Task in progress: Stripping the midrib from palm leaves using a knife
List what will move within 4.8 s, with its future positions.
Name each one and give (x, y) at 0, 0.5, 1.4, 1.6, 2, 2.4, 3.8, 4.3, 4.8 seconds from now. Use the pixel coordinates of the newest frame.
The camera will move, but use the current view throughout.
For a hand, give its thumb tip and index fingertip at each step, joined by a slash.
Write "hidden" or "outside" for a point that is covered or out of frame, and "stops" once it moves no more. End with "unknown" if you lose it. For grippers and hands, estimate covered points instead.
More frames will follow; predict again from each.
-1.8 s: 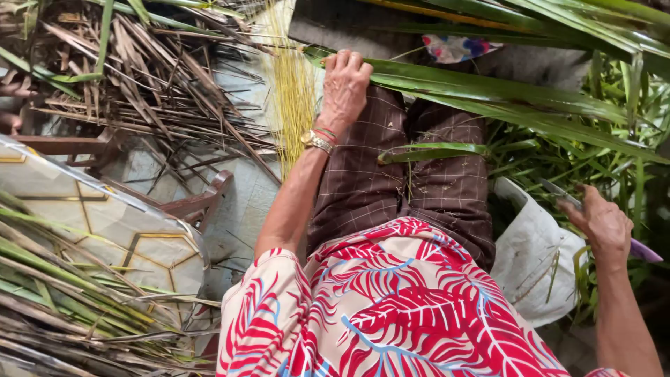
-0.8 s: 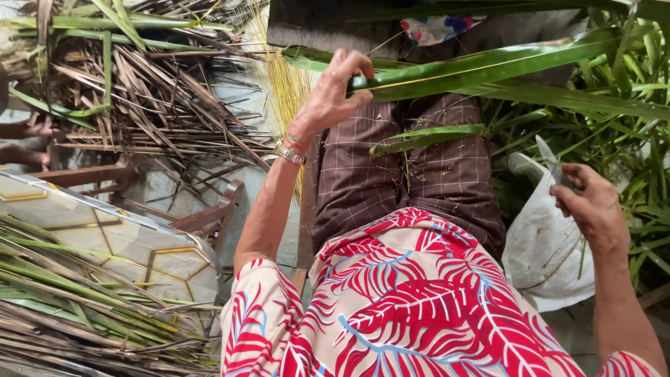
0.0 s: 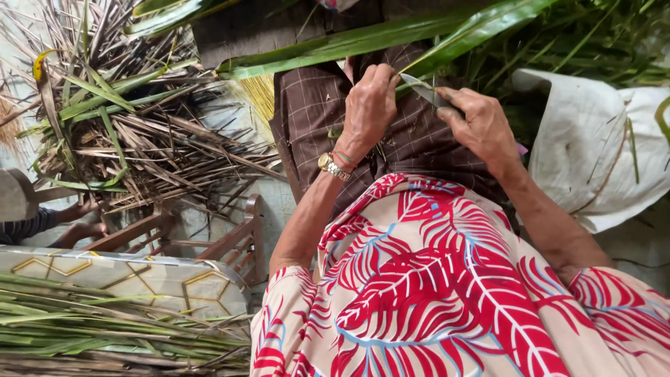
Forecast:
knife with purple handle: (448, 106) (453, 110) (457, 112) (457, 111) (463, 116) (468, 118) (518, 51) (513, 58) (507, 67)
green palm leaf with midrib: (487, 25) (467, 39) (455, 52) (455, 53) (450, 44) (462, 44) (508, 23) (502, 52) outside
left hand: (396, 77)/(389, 80) (399, 77)/(396, 80) (405, 80)/(402, 81) (404, 81)/(401, 83) (399, 90)/(398, 88) (407, 84)/(401, 86) (423, 92)/(415, 96) (339, 100)/(340, 105) (378, 68)/(377, 64)
right hand: (444, 116)/(437, 92) (446, 117)/(441, 94) (449, 119)/(445, 94) (450, 118)/(445, 95) (449, 121)/(441, 99) (453, 119)/(449, 99) (509, 42)/(518, 36) unknown

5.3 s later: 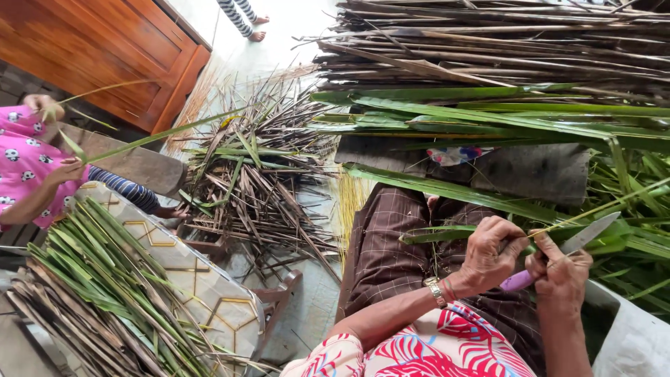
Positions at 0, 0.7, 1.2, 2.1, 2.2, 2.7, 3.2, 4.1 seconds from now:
knife with purple handle: (560, 249) (552, 265) (504, 245) (512, 260) (517, 260) (561, 246) (622, 251) (500, 235)
green palm leaf with midrib: (612, 203) (561, 163) (564, 187) (580, 200) (579, 198) (552, 222) (529, 233) (579, 197)
left hand: (522, 241)/(522, 237) (491, 217)/(496, 220) (497, 234)/(508, 240) (485, 246)/(489, 251) (479, 250)/(482, 255) (424, 269)/(424, 270) (347, 261)/(349, 263) (493, 227)/(500, 227)
right hand: (542, 235)/(548, 249) (552, 271)/(555, 254) (500, 252)/(506, 233) (503, 246)/(509, 237) (512, 241)/(519, 232) (574, 222)/(572, 215) (654, 221)/(652, 216) (491, 236)/(496, 219)

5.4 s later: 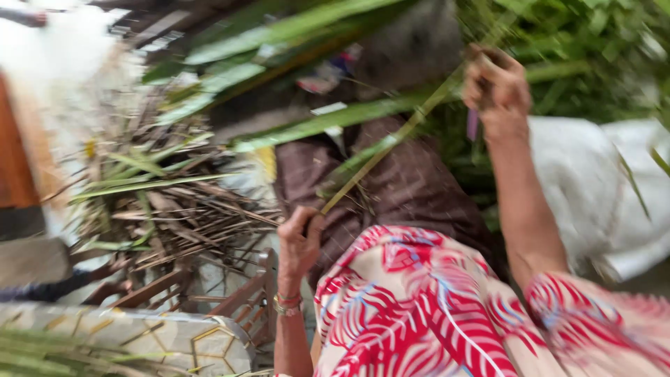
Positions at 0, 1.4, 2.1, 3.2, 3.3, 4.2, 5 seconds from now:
knife with purple handle: (474, 96) (391, 135) (406, 119) (419, 111) (444, 102) (455, 110) (445, 123)
green palm leaf with midrib: (424, 110) (356, 134) (380, 141) (390, 136) (381, 153) (373, 186) (377, 182)
left hand: (322, 219)/(320, 217) (368, 131)/(362, 131) (383, 145)/(385, 138) (383, 145)/(387, 148) (382, 151)/(384, 153) (393, 166)/(392, 168) (396, 168)/(396, 170)
right hand: (482, 56)/(477, 46) (400, 146)/(397, 131) (409, 126)/(409, 115) (418, 118)/(423, 105) (436, 100)/(440, 88) (452, 100)/(448, 93) (444, 111)/(440, 103)

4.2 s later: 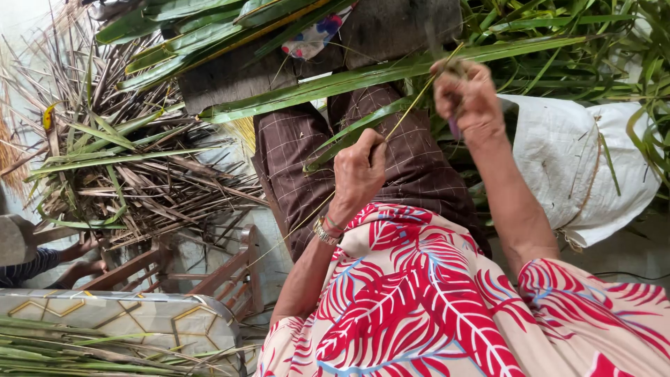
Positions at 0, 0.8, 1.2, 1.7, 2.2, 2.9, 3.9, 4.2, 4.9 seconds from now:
knife with purple handle: (445, 86) (435, 100) (494, 70) (484, 100) (487, 119) (493, 105) (484, 95) (406, 117) (407, 130)
green palm leaf with midrib: (361, 168) (365, 163) (367, 160) (286, 143) (154, 221) hidden hidden hidden hidden
green palm leaf with midrib: (389, 71) (389, 71) (389, 71) (389, 71) (389, 71) (389, 71) (391, 64) (429, 78) (481, 53)
left hand: (382, 146)/(380, 149) (384, 148)/(385, 150) (374, 159)/(374, 161) (282, 148)/(280, 147) (130, 203)/(144, 201) (243, 194)/(233, 190) (268, 112)/(261, 99) (314, 117)/(307, 104) (352, 108)/(350, 112)
right hand: (443, 75)/(438, 68) (433, 88)/(429, 79) (499, 43)/(503, 33) (484, 87)/(483, 81) (483, 96)/(485, 99) (487, 89)/(489, 87) (477, 106)/(478, 88) (403, 133)/(402, 114) (394, 133)/(396, 117)

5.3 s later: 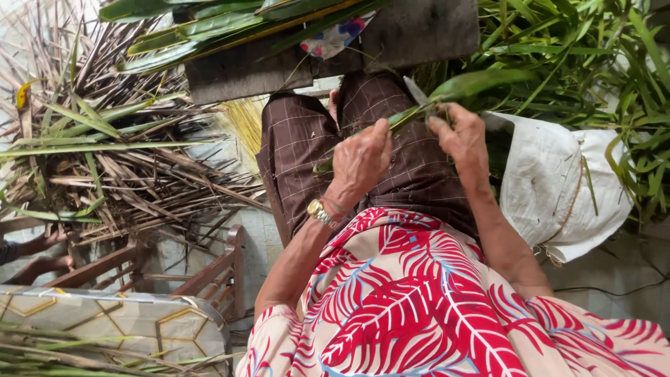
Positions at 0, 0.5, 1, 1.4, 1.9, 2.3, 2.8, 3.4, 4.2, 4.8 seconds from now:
knife with purple handle: (446, 117) (615, 79) (519, 99) (439, 115) (482, 115) (489, 122) (475, 127) (457, 133) (497, 109) (520, 92)
green palm leaf with midrib: (471, 84) (464, 93) (371, 45) (454, 51) (481, 60) (490, 63) (456, 35) (470, 69) (473, 78) (458, 90)
left hand: (388, 134)/(383, 136) (315, 144)/(313, 147) (324, 106)/(329, 108) (425, 119)/(424, 116) (451, 111)/(452, 107) (455, 120)/(455, 119) (477, 97)/(482, 87) (442, 123)/(454, 120) (410, 155)/(404, 168) (312, 197)/(311, 204)
right hand: (430, 122)/(429, 111) (610, 84)/(611, 72) outside (436, 101)/(419, 101) (463, 102)/(463, 105) (470, 110)/(466, 123) (510, 74)/(523, 85) (454, 147)/(448, 118) (511, 75)/(505, 59) (542, 56)/(547, 47)

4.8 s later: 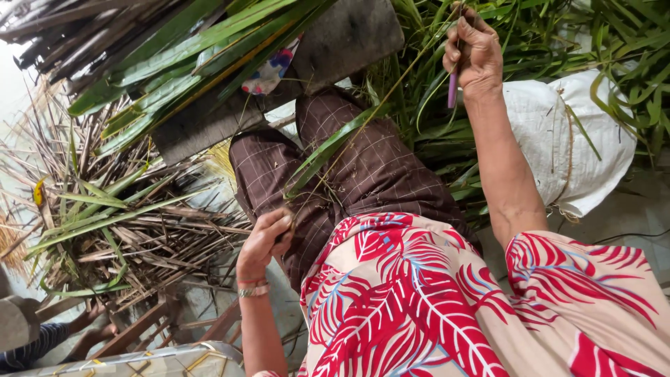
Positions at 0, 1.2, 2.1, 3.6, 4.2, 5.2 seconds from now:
knife with purple handle: (456, 59) (364, 117) (423, 88) (523, 38) (474, 45) (373, 103)
green palm leaf with midrib: (408, 71) (400, 54) (392, 85) (151, 232) (323, 67) (316, 65)
left hand: (289, 219)/(289, 227) (359, 122)/(362, 124) (303, 207)/(300, 206) (150, 269)/(148, 267) (301, 149)/(302, 143) (333, 84)/(335, 90)
right hand: (463, 17)/(466, 8) (366, 125)/(363, 105) (420, 58)/(411, 52) (546, 7)/(548, 15) (470, 58)/(471, 30) unknown

